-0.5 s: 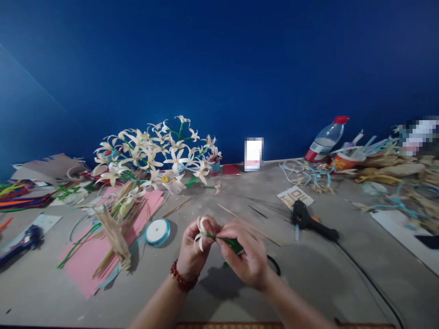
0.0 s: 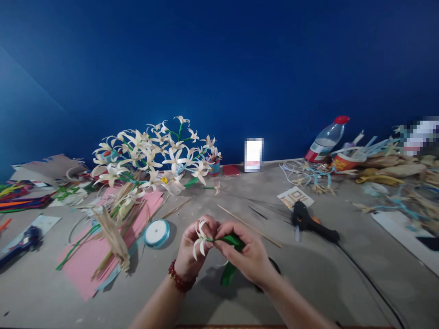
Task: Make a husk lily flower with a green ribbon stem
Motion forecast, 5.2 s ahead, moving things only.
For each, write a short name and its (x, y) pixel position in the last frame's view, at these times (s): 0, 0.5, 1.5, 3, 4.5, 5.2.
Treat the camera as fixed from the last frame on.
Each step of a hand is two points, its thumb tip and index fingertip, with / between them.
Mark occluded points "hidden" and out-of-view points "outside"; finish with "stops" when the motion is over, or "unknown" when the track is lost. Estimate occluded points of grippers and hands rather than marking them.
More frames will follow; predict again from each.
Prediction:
white husk lily with green ribbon stem: (205, 239) (205, 240) (205, 242) (212, 235) (212, 229) (212, 230)
left hand: (213, 245)/(209, 243) (213, 244)/(207, 244) (211, 247)/(206, 244) (216, 229)/(212, 231) (212, 231)/(212, 228) (212, 234)/(212, 231)

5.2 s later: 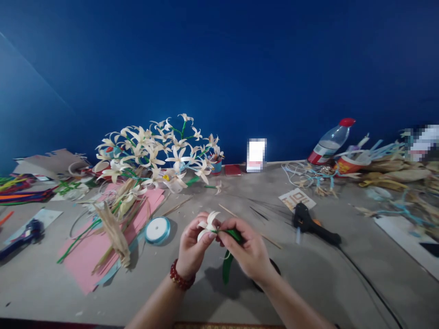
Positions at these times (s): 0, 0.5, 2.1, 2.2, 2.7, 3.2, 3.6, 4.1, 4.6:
white husk lily with green ribbon stem: (213, 228) (207, 227) (209, 242) (208, 241) (214, 240) (210, 243) (210, 245) stops
black hot glue gun: (309, 223) (309, 223) (325, 210) (326, 203) (317, 231) (266, 263) (263, 263) stops
left hand: (213, 233)/(214, 230) (207, 229)/(208, 229) (210, 241)/(209, 237) (209, 241)/(208, 235) (212, 245)/(213, 242) (209, 247)/(210, 245) stops
right hand: (221, 232)/(221, 234) (229, 242)/(221, 241) (331, 219)/(320, 211) (332, 214)/(324, 215) (306, 239)/(296, 253) (261, 275)/(257, 270) (261, 275)/(257, 273) (260, 272)/(259, 276) (260, 272)/(261, 276)

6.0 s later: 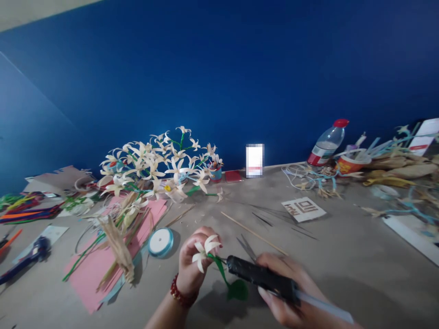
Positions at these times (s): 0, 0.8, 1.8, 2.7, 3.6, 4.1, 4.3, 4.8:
white husk lily with green ribbon stem: (208, 254) (208, 255) (209, 251) (211, 250) (212, 248) (213, 250) (214, 251) (213, 247)
black hot glue gun: (264, 278) hidden (318, 234) (321, 244) stops

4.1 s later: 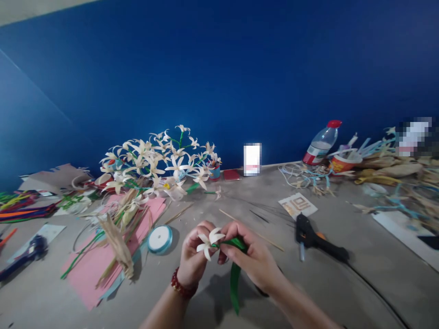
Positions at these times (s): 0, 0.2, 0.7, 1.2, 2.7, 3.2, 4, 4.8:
left hand: (213, 247)/(209, 248) (212, 248)/(208, 251) (213, 245)/(210, 245) (216, 249)/(213, 248) (214, 250)/(213, 249) (213, 244)/(211, 237) (215, 241)/(210, 240) (211, 238)/(213, 240)

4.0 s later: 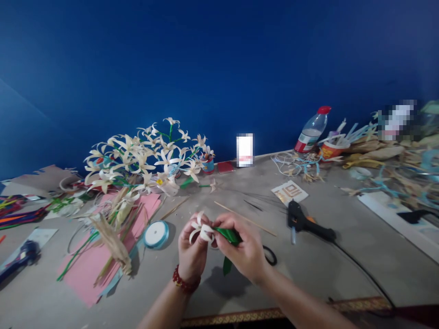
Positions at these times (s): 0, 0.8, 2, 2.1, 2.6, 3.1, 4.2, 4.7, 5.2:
white husk lily with green ribbon stem: (206, 230) (204, 228) (205, 233) (204, 234) (203, 238) (196, 240) (199, 233) (203, 234) (209, 240)
left hand: (209, 233)/(204, 232) (205, 230)/(207, 231) (207, 232)/(207, 234) (206, 232)/(207, 236) (206, 238)/(208, 239) (197, 247)/(200, 247) (199, 237)/(203, 237) (206, 241)/(205, 241) (213, 244)/(209, 250)
right hand: (219, 233)/(220, 236) (216, 235)/(217, 234) (215, 238)/(216, 236) (216, 239)/(215, 237) (235, 233)/(229, 221) (257, 216)/(255, 205) (272, 215)/(275, 221) (226, 241)/(219, 239) (226, 243)/(216, 246)

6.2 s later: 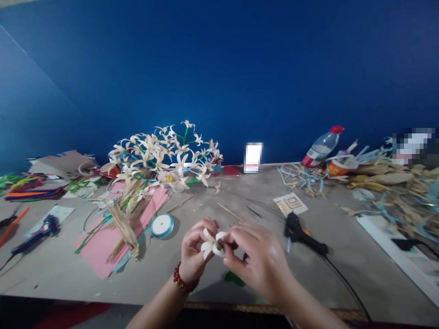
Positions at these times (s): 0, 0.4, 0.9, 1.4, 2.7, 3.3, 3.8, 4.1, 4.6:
white husk lily with green ribbon stem: (215, 244) (216, 239) (201, 233) (197, 230) (208, 240) (209, 244) (208, 248) (207, 249) (206, 239)
left hand: (219, 249)/(213, 252) (216, 240)/(214, 245) (202, 235)/(204, 235) (197, 231)/(199, 233) (210, 241)/(211, 245) (212, 244)/(212, 249) (213, 250)/(211, 251) (216, 251)/(211, 253) (212, 242)/(212, 240)
right hand: (231, 243)/(228, 252) (234, 236)/(234, 248) (238, 232)/(245, 249) (299, 200)/(287, 198) (226, 250)/(221, 245) (225, 253)/(225, 255) (223, 250)/(230, 254) (221, 247)/(231, 251) (221, 247)/(227, 248)

